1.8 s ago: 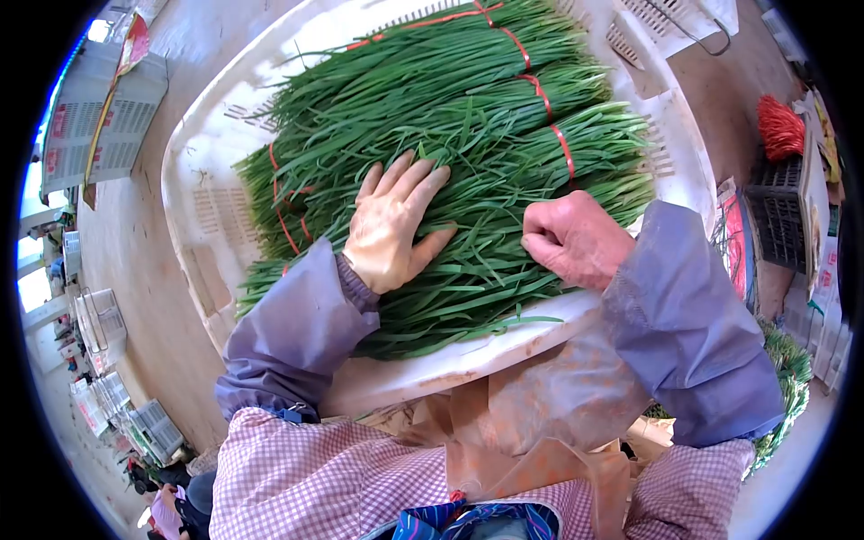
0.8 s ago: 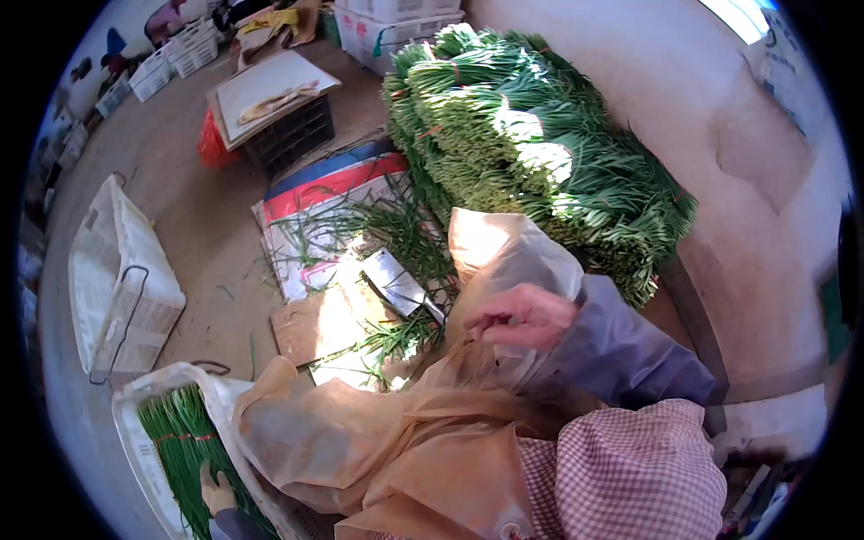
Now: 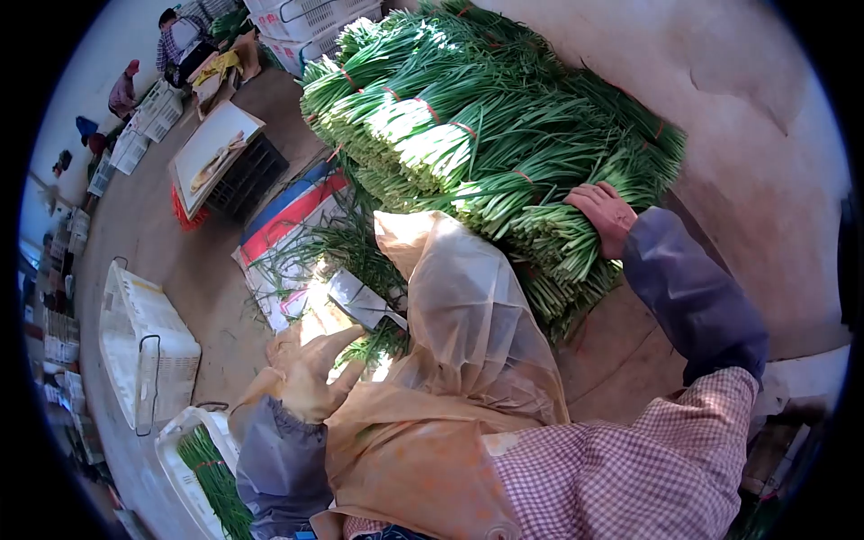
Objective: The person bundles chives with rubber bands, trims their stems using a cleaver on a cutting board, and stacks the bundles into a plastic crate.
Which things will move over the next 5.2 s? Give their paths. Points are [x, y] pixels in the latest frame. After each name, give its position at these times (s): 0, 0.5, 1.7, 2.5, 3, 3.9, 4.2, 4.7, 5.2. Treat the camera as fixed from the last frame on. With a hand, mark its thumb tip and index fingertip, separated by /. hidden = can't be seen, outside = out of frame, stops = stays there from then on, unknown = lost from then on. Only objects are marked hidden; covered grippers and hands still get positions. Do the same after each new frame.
chive bundle tied with red band: [594, 209] [230, 410] [230, 466] [234, 445] [223, 448] [231, 447] stops
left hand: [361, 367]/[357, 333] [313, 350]/[367, 336] [248, 480]/[205, 448] [242, 455]/[224, 430] [244, 454]/[221, 425] [235, 450]/[220, 424] [232, 450]/[222, 424] [234, 449]/[224, 423] [242, 447]/[224, 422]
right hand: [585, 237]/[567, 198] [352, 339]/[308, 227] [275, 462]/[256, 465] [252, 406]/[241, 403] [211, 400]/[215, 400] [222, 407]/[221, 398] [222, 412]/[230, 409] [223, 390]/[219, 385] [225, 389]/[227, 386]

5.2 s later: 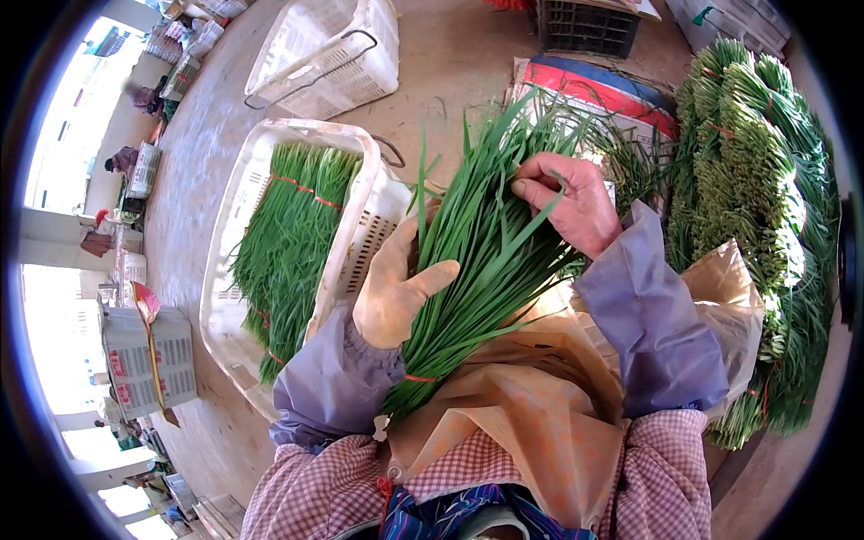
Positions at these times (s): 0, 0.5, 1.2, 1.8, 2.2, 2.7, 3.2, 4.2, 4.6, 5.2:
chive bundle tied with red band: [470, 263] [472, 263] [479, 263] [479, 268] [485, 268] [486, 258] [456, 267] [460, 275] [464, 270] [453, 274]
left hand: [456, 270]/[451, 212] [460, 271]/[456, 213] [446, 259]/[448, 212] [449, 258]/[450, 214] [461, 259]/[457, 209] [476, 279]/[430, 191] [428, 250]/[406, 196] [433, 262]/[426, 218] [443, 267]/[437, 219] [443, 267]/[436, 231]
right hand: [514, 190]/[515, 189] [512, 185]/[510, 185] [620, 273]/[612, 276] [607, 294]/[602, 304] [519, 316]/[527, 307] [619, 256]/[631, 234] [485, 337]/[498, 311] [488, 335]/[490, 300] [506, 321]/[495, 291] [471, 281]/[465, 267]

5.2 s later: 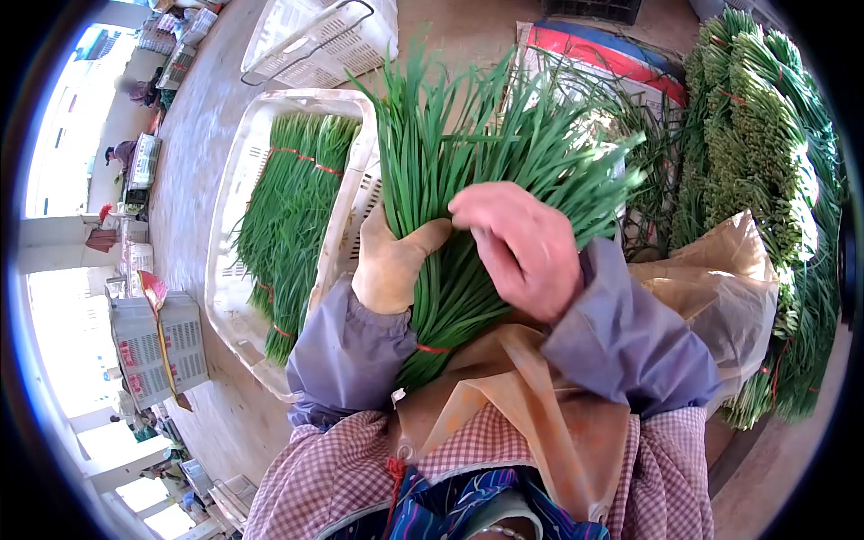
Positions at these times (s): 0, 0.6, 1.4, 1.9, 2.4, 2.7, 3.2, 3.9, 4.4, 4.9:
chive bundle tied with red band: [456, 229] [487, 242] [466, 238] [464, 241] [468, 242] [464, 242] [467, 236] [463, 235] [466, 236] [477, 239]
left hand: [445, 221]/[437, 185] [477, 266]/[444, 164] [435, 246]/[423, 202] [447, 247]/[434, 206] [452, 244]/[439, 202] [450, 245]/[438, 209] [448, 243]/[434, 207] [454, 241]/[440, 202] [452, 242]/[437, 200] [449, 248]/[435, 210]
right hand: [475, 233]/[468, 216] [499, 288]/[511, 268] [504, 314]/[506, 271] [479, 286]/[502, 251] [503, 239]/[512, 237] [510, 217]/[504, 204] [515, 197]/[512, 172] [487, 209]/[490, 199] [496, 224]/[505, 220] [615, 155]/[614, 131]

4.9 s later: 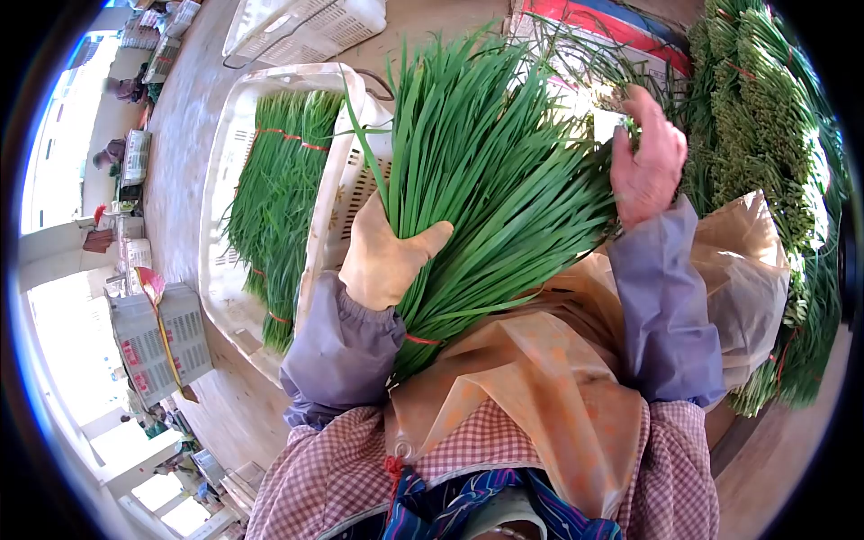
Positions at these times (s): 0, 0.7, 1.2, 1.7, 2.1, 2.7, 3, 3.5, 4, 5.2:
chive bundle tied with red band: [473, 216] [464, 222] [463, 214] [470, 210] [469, 207] [494, 171] [480, 169] [468, 189] [442, 206] [481, 133]
left hand: [441, 226]/[425, 185] [447, 226]/[430, 185] [446, 224]/[428, 186] [450, 224]/[434, 184] [442, 221]/[428, 173] [446, 272]/[415, 136] [424, 240]/[424, 116] [457, 260]/[511, 215] [486, 301]/[501, 282] [463, 167]/[498, 98]
right hand: [624, 123]/[623, 97] [498, 204]/[496, 183] [487, 208]/[489, 195] [520, 172]/[521, 169] [498, 277]/[494, 186] [526, 216]/[514, 162] [618, 170]/[617, 150] [573, 213]/[566, 203] [491, 267]/[475, 148] [514, 128]/[516, 89]

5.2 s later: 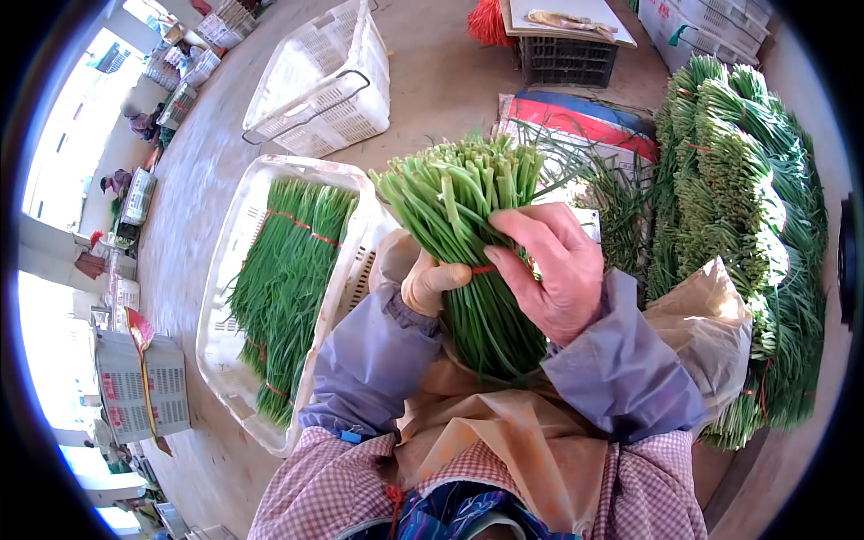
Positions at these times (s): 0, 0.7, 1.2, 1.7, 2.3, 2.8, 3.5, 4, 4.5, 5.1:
chive bundle tied with red band: [475, 250] [494, 259] [508, 268] [502, 260] [503, 262] [510, 261] [513, 209] [481, 244] stops
steel cleaver: [587, 225] [587, 225] [587, 225] [587, 225] [587, 225] [587, 225] [587, 225] [584, 246] [594, 205] [532, 235]
left hand: [462, 273]/[487, 218] [490, 269]/[501, 230] [487, 287]/[518, 235] [485, 284]/[517, 236] [487, 288]/[521, 236] [495, 295]/[525, 236] [534, 228]/[504, 168] [502, 259]/[484, 215] [504, 255]/[488, 208] [500, 255]/[488, 208]
right hand: [498, 248]/[500, 225] [530, 189]/[529, 184] [586, 229]/[582, 211] [647, 190]/[646, 173] [586, 253]/[593, 244] [659, 228]/[659, 219] [474, 274]/[485, 244] [591, 296]/[603, 283] [594, 249]/[595, 239] [543, 266]/[547, 262]

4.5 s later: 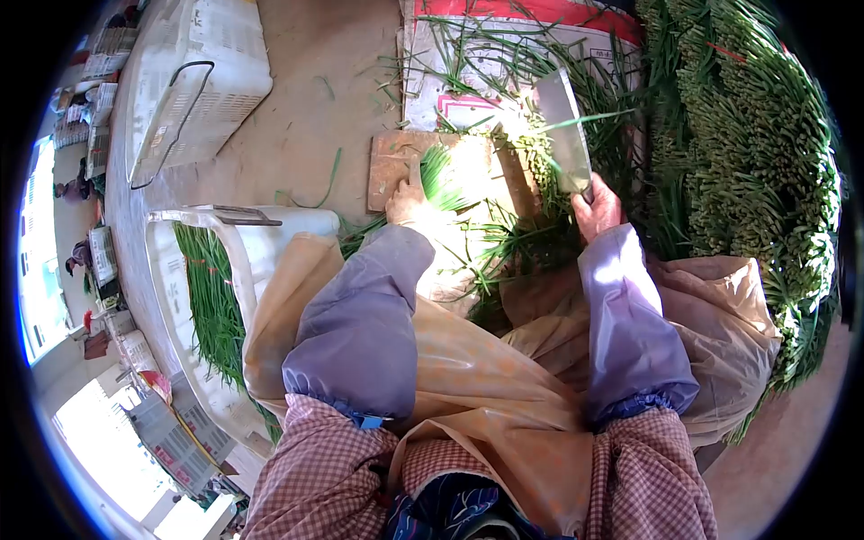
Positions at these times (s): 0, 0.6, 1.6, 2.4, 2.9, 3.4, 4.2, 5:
chive bundle tied with red band: [412, 205] [413, 206] [410, 207] [411, 207] [413, 203] [413, 209] [335, 427] [231, 473]
steel cleaver: [564, 135] [479, 191] [476, 177] [470, 170] [472, 179] [519, 147] [563, 164] [563, 164]
left hand: [449, 215]/[411, 158] [445, 216]/[411, 159] [458, 209]/[424, 159] [455, 192]/[433, 170] [454, 196]/[430, 167] [445, 222]/[406, 174] outside/[233, 388] [266, 513]/[216, 447]
right hand: [573, 193]/[572, 177] [505, 218]/[510, 207] [508, 218]/[518, 211] [498, 211]/[503, 198] [502, 215]/[506, 209] [533, 181]/[544, 179] [399, 419]/[400, 347] [362, 518]/[310, 432]

